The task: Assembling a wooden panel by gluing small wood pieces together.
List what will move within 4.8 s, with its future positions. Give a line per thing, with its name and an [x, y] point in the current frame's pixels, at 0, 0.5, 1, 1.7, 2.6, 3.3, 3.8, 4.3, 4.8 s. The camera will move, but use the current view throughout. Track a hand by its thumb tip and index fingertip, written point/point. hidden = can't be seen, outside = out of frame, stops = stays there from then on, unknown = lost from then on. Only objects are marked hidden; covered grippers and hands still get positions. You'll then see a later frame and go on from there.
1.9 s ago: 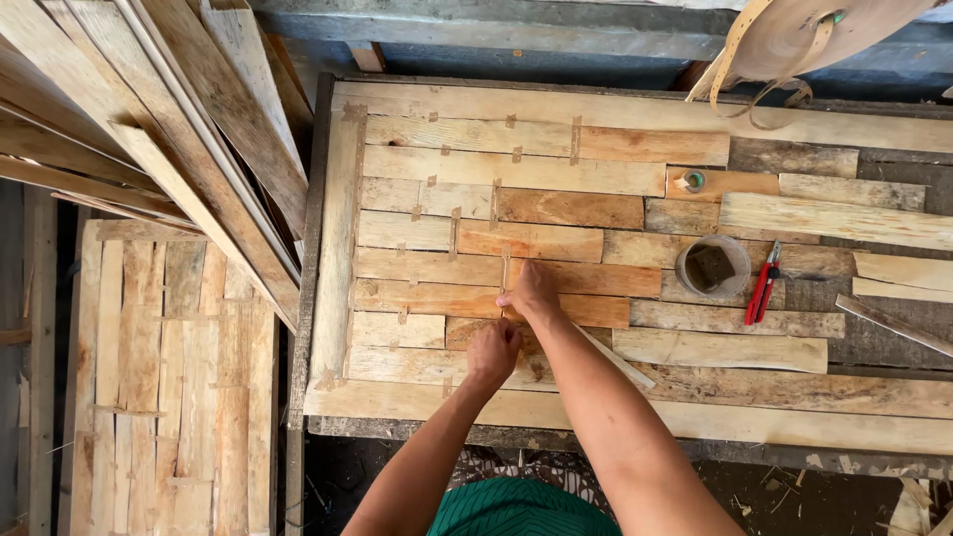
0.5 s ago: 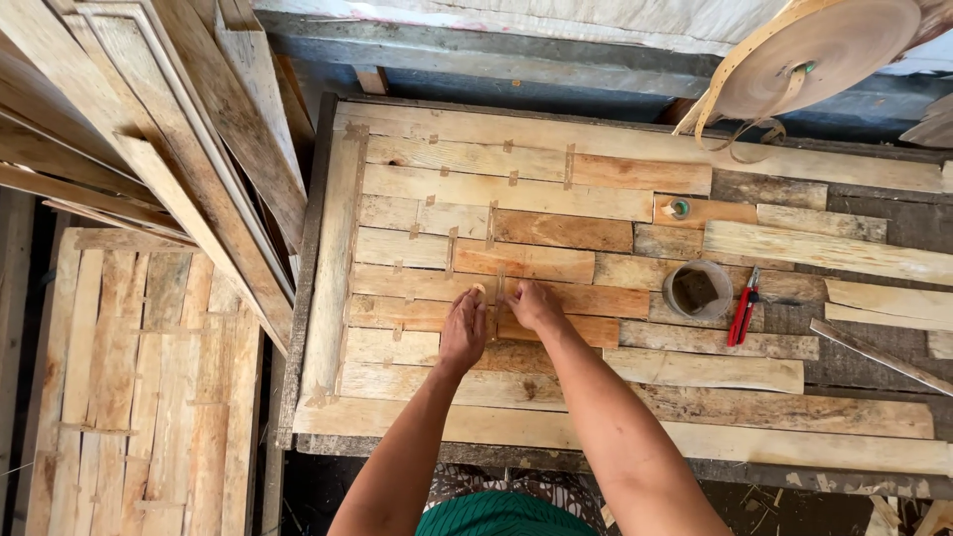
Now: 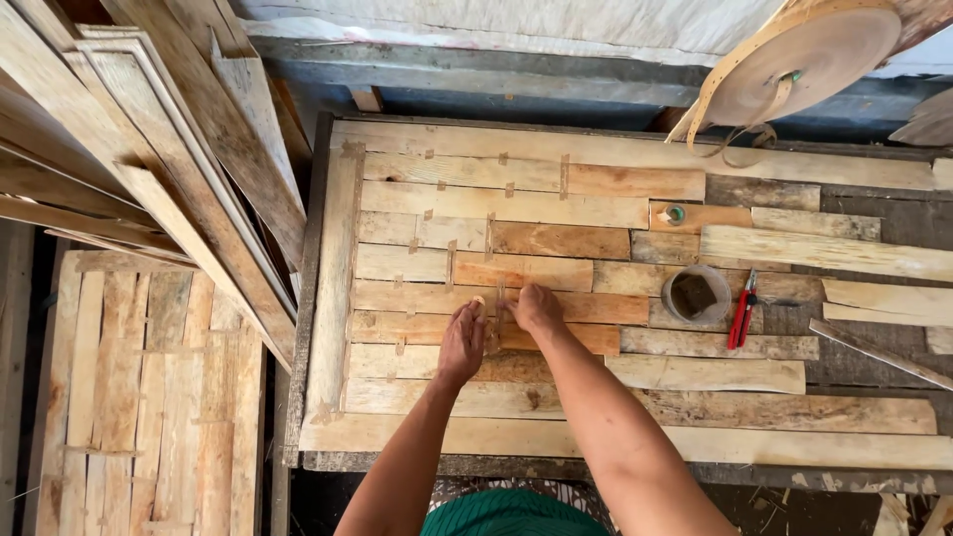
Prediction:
strip of brown gummed paper tape: [479, 304] [466, 305] [452, 301] [575, 356] [695, 316] [693, 294] [689, 298] [658, 329] [655, 335]
left hand: [479, 318]/[478, 302] [462, 303]/[469, 313] [453, 298]/[460, 309] [583, 363]/[587, 346] [676, 326]/[659, 342] [673, 313]/[657, 327] [675, 320]/[659, 330] [655, 344]/[641, 360] [638, 354]/[628, 369]
right hand: [495, 306]/[527, 303] [492, 297]/[526, 299] [504, 295]/[521, 306] [583, 358]/[578, 362] [707, 310]/[710, 315] [673, 307]/[711, 297] [668, 307]/[704, 298] [671, 303]/[705, 299] [679, 312]/[678, 308]

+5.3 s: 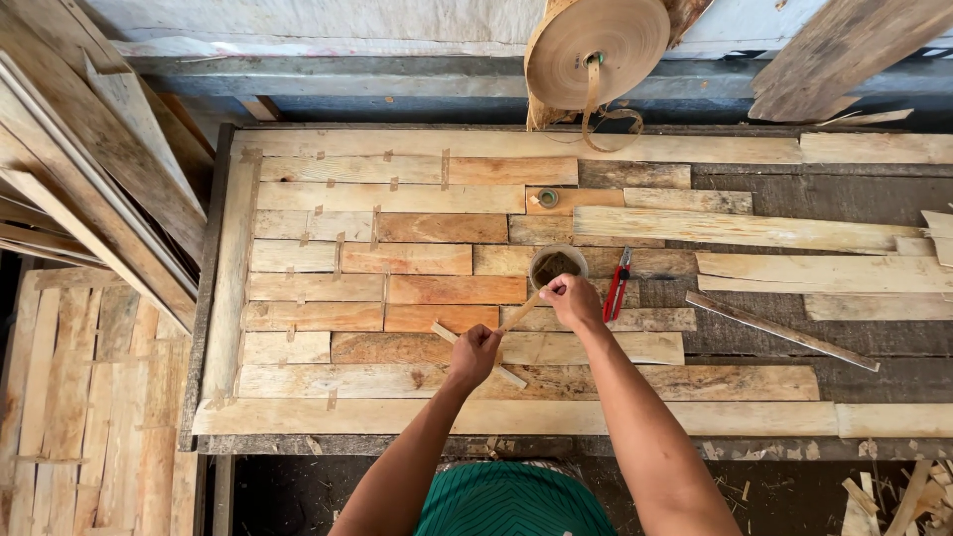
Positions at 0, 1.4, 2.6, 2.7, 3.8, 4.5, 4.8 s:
strip of brown gummed paper tape: [521, 313] [338, 387] [311, 404] [310, 404] [408, 381] [410, 383] [404, 387]
left hand: [500, 330]/[493, 347] [336, 406]/[335, 418] [314, 364]/[317, 329] [325, 362]/[320, 332] [392, 367]/[398, 342] [389, 362]/[406, 334] [352, 350]/[353, 332]
right hand: [541, 294]/[548, 295] [340, 343]/[345, 341] [328, 358]/[331, 355] [330, 358]/[332, 354] [437, 354]/[442, 352] [447, 354]/[452, 354] [438, 354]/[443, 354]

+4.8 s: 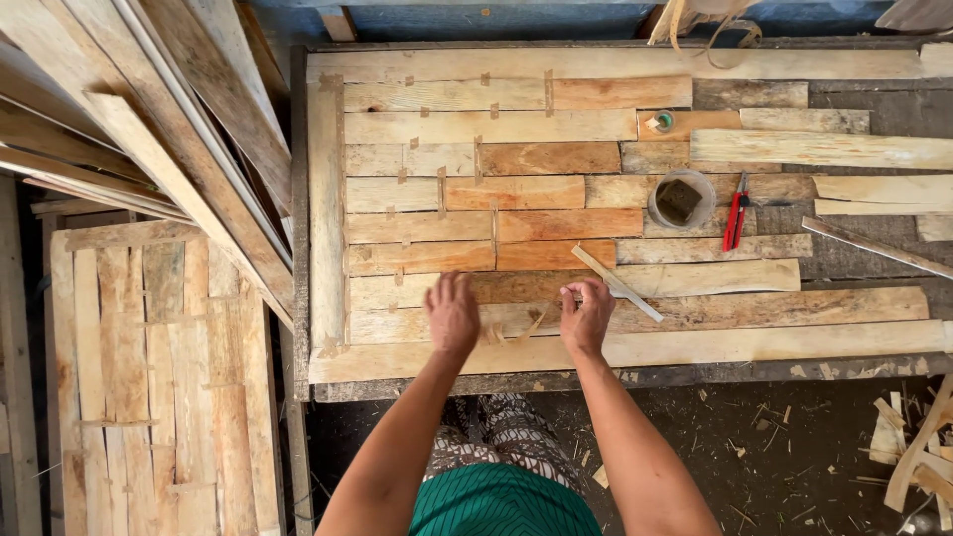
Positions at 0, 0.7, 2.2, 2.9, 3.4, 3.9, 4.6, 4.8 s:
strip of brown gummed paper tape: [530, 326] [464, 354] [440, 306] stops
left hand: [470, 291]/[467, 273] [416, 314]/[433, 279] stops
right hand: [564, 290]/[570, 290] [444, 336]/[449, 335] [436, 271]/[440, 269] [436, 270]/[440, 269] [437, 271]/[442, 270] [441, 261]/[449, 255] [437, 267]/[452, 262] [435, 267]/[453, 263]

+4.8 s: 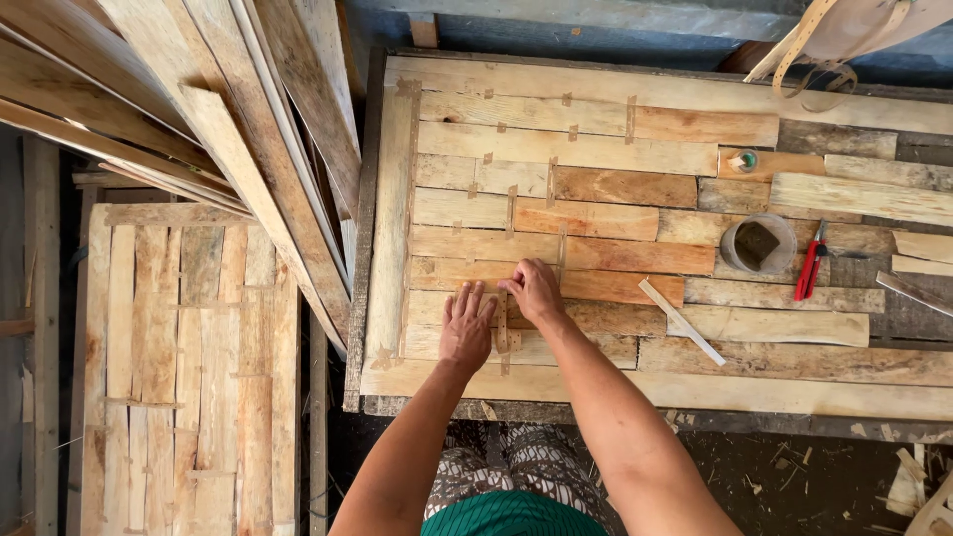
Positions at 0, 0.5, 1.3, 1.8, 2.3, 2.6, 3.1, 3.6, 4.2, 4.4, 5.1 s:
strip of brown gummed paper tape: [503, 323] [503, 323] [506, 326] [508, 330] [504, 330] [504, 329] [503, 330] [502, 332] [503, 332] [506, 337] [504, 352]
left hand: [482, 325]/[492, 297] [483, 324]/[492, 297] [481, 327]/[492, 298] [481, 327]/[494, 296] [480, 328]/[491, 296] [479, 326]/[490, 297] [481, 325]/[491, 296] [478, 326]/[491, 296] [504, 339]/[492, 340] [512, 355]/[500, 354] [504, 361]/[499, 374]
right hand: [499, 284]/[519, 281] [511, 294]/[528, 302] [500, 291]/[527, 300] [502, 298]/[526, 302] [500, 304]/[527, 302] [500, 303]/[527, 304] [502, 312]/[527, 302] [505, 308]/[526, 303] [505, 309]/[524, 302] [503, 313]/[527, 303] [511, 305]/[526, 299]

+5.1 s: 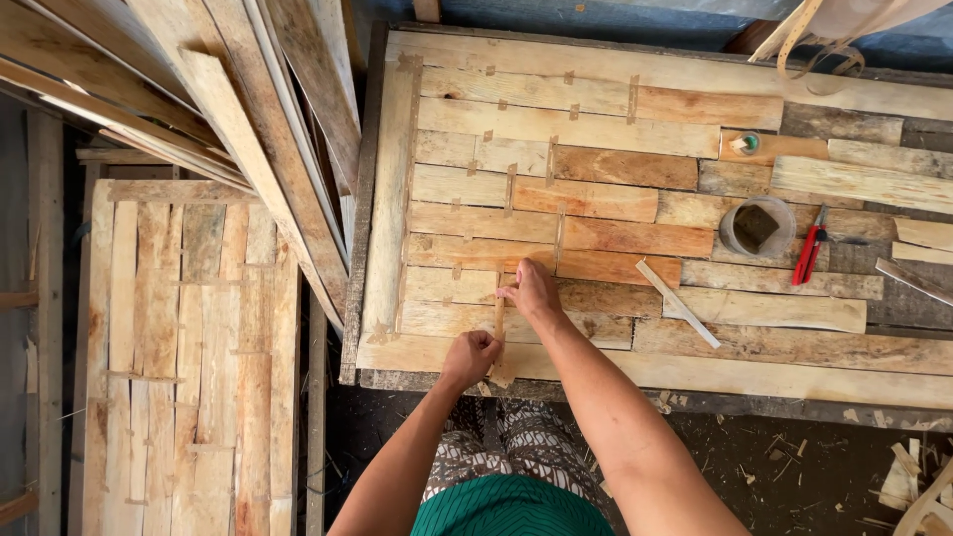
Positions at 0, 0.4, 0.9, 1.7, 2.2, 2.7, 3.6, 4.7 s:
strip of brown gummed paper tape: [499, 333] [499, 333] [497, 334] [497, 335] [500, 335] [503, 328] [475, 320] [485, 316]
left hand: [498, 342]/[493, 355] [499, 343]/[495, 356] [498, 343]/[495, 357] [501, 338]/[496, 357] [503, 337]/[499, 349] [515, 336]/[504, 344] [475, 319]/[477, 335] [482, 312]/[477, 315]
right hand: [507, 288]/[521, 281] [493, 296]/[518, 282] [494, 305]/[516, 281] [494, 315]/[515, 281] [495, 313]/[517, 279] [491, 314]/[515, 271] [494, 307]/[516, 284] [495, 270]/[523, 261]

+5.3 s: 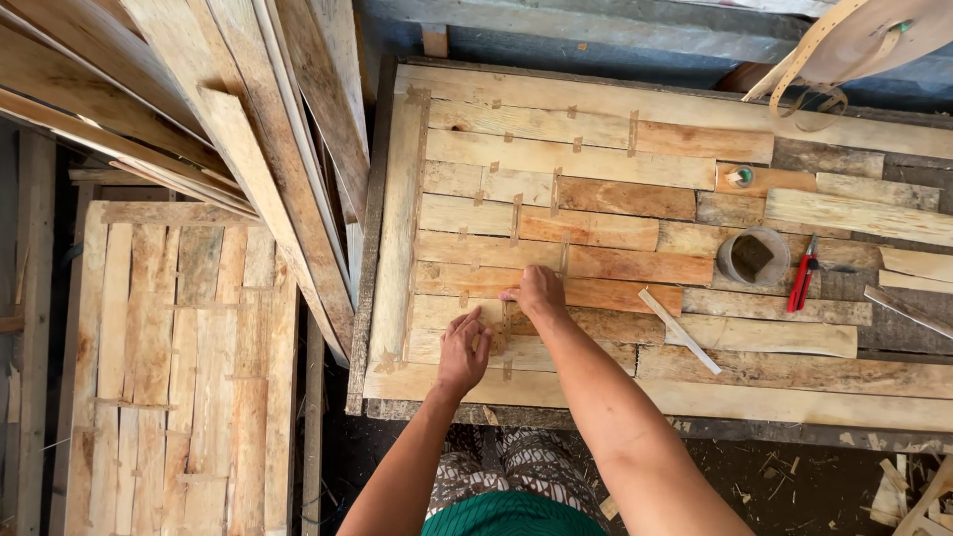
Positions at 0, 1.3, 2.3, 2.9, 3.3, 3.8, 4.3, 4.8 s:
right hand: [524, 264]/[520, 283] [497, 314]/[524, 324] [498, 318]/[526, 321] [516, 300]/[518, 319] [504, 330]/[525, 319] [507, 333]/[525, 317] [512, 339]/[525, 319] [503, 322]/[526, 321]

